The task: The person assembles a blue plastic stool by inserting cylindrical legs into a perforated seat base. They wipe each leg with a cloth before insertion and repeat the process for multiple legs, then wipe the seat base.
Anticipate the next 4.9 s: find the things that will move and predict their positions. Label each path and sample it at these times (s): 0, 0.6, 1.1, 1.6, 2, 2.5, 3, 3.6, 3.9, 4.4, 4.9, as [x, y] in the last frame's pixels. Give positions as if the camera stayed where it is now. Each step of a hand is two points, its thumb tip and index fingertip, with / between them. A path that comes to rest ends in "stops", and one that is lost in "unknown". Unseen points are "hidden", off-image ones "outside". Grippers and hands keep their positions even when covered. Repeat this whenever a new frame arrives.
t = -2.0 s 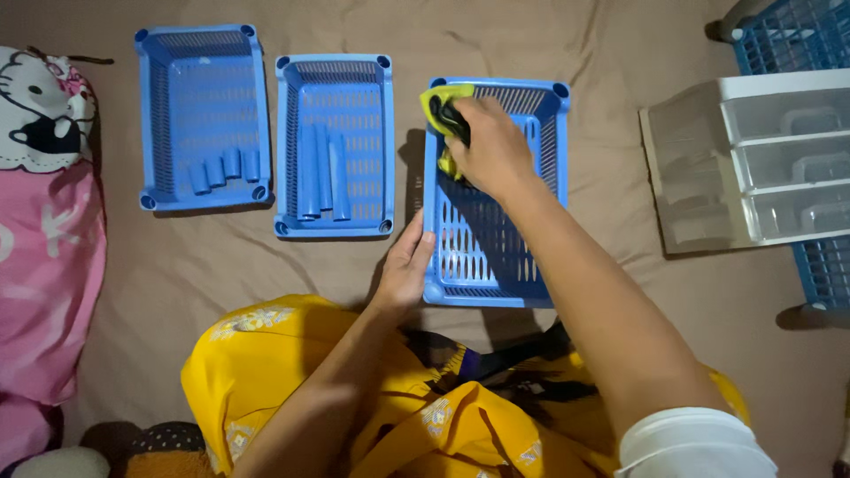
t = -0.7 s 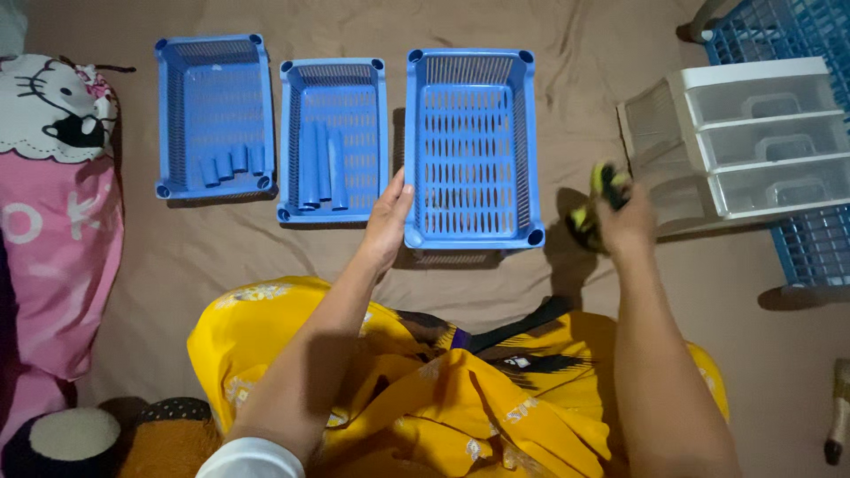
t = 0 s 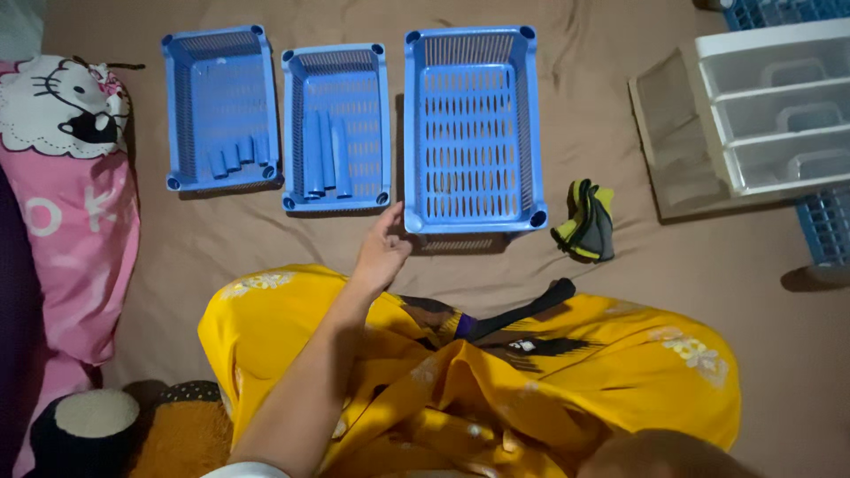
blue perforated basket with legs: [470, 134] [469, 132] [483, 121] [525, 92] [466, 139] [469, 141] [467, 142] [452, 142] stops
bunch of long blue tubes: [325, 155] [325, 155] [325, 155] [325, 155] [325, 155] [325, 155] [325, 155] [325, 155] [325, 155] [348, 159] [350, 156]
left hand: [407, 244]/[403, 203] [422, 246]/[425, 222] [433, 240]/[440, 211] [466, 217]/[477, 183] [417, 209]/[377, 172] [426, 216]/[416, 193] [402, 213]/[398, 190] [343, 208]/[328, 201] [342, 193]/[323, 182] [353, 195]/[343, 174] [359, 188]/[330, 160]
right hand: [544, 353]/[519, 327] [493, 364]/[479, 341] [463, 217]/[489, 177] [532, 178]/[545, 152] [521, 196]/[511, 180] [519, 223]/[519, 205] [509, 213]/[530, 205] [361, 229]/[357, 202] [367, 217]/[373, 212] [369, 191]/[373, 185] [357, 192]/[375, 166]

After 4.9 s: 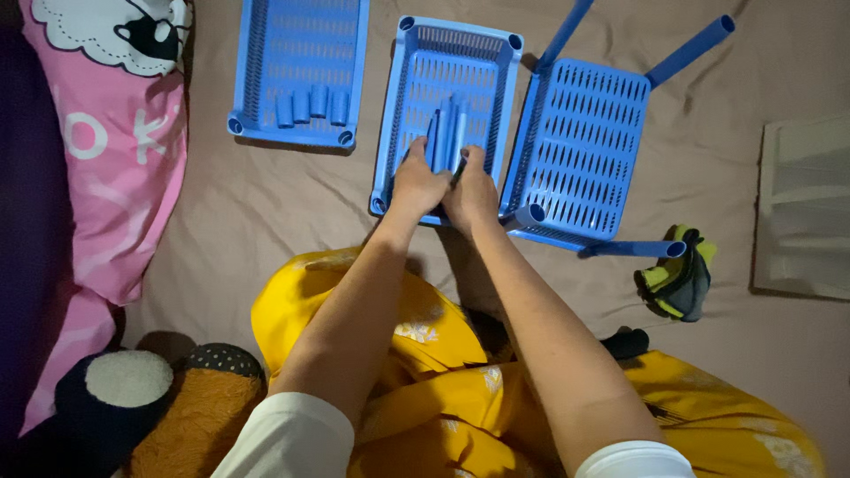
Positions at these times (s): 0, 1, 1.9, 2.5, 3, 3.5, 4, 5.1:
yellow-green and black cloth: [677, 274] [677, 274] [677, 274] [677, 274] [677, 274] [677, 274] [677, 274] [530, 192]
blue perforated basket with legs: [584, 149] [584, 149] [584, 149] [584, 149] [584, 149] [569, 141] [565, 51] [615, 58]
light blue perforated basket without legs: [448, 119] [452, 124] [441, 88] [439, 91] [474, 103] [445, 105] [510, 156] [572, 203]
bunch of long blue tubes: [446, 137] [357, 107] [398, 134] [428, 152] stops
left hand: [444, 173]/[419, 136] [381, 121]/[353, 110] [417, 151]/[398, 128] [419, 138]/[433, 136] [410, 146]/[419, 128] [385, 153]/[404, 134] [433, 203]/[442, 185] [489, 209]/[507, 210]
right hand: [445, 177]/[469, 154] [463, 207]/[455, 203] [466, 195]/[453, 185] [457, 199]/[454, 187] [513, 244]/[512, 213] [564, 216]/[560, 217] [565, 149]/[558, 150] [522, 214]/[535, 169]

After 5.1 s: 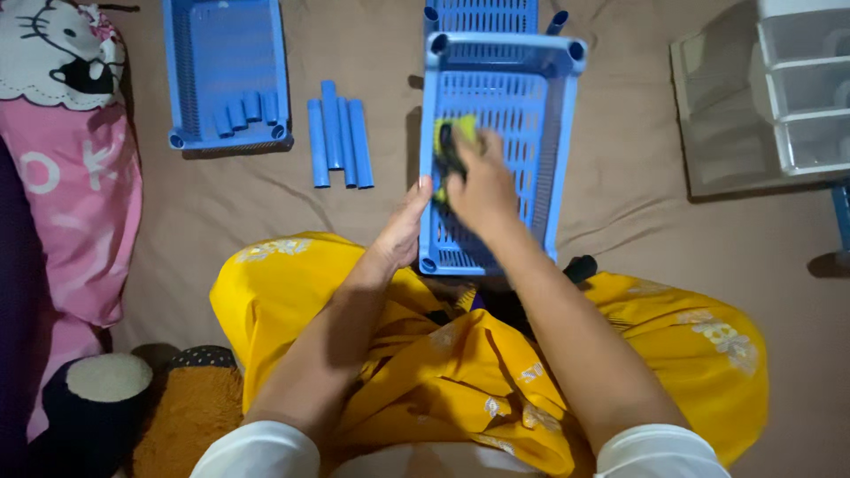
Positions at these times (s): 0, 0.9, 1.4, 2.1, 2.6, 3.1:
yellow-green and black cloth: [454, 153] [443, 235] [481, 142] [461, 95] [469, 113] [471, 148]
light blue perforated basket without legs: [497, 154] [476, 126] [481, 142] [498, 154] [490, 150] [489, 148]
left hand: [424, 178]/[448, 176] [413, 170]/[417, 148] [415, 177]/[437, 171] [429, 183]/[443, 168] [426, 176]/[445, 167] [425, 179]/[438, 162]
right hand: [456, 176]/[457, 128] [447, 244]/[440, 219] [486, 162]/[485, 116] [461, 130]/[471, 75] [470, 145]/[478, 95] [471, 175]/[479, 138]

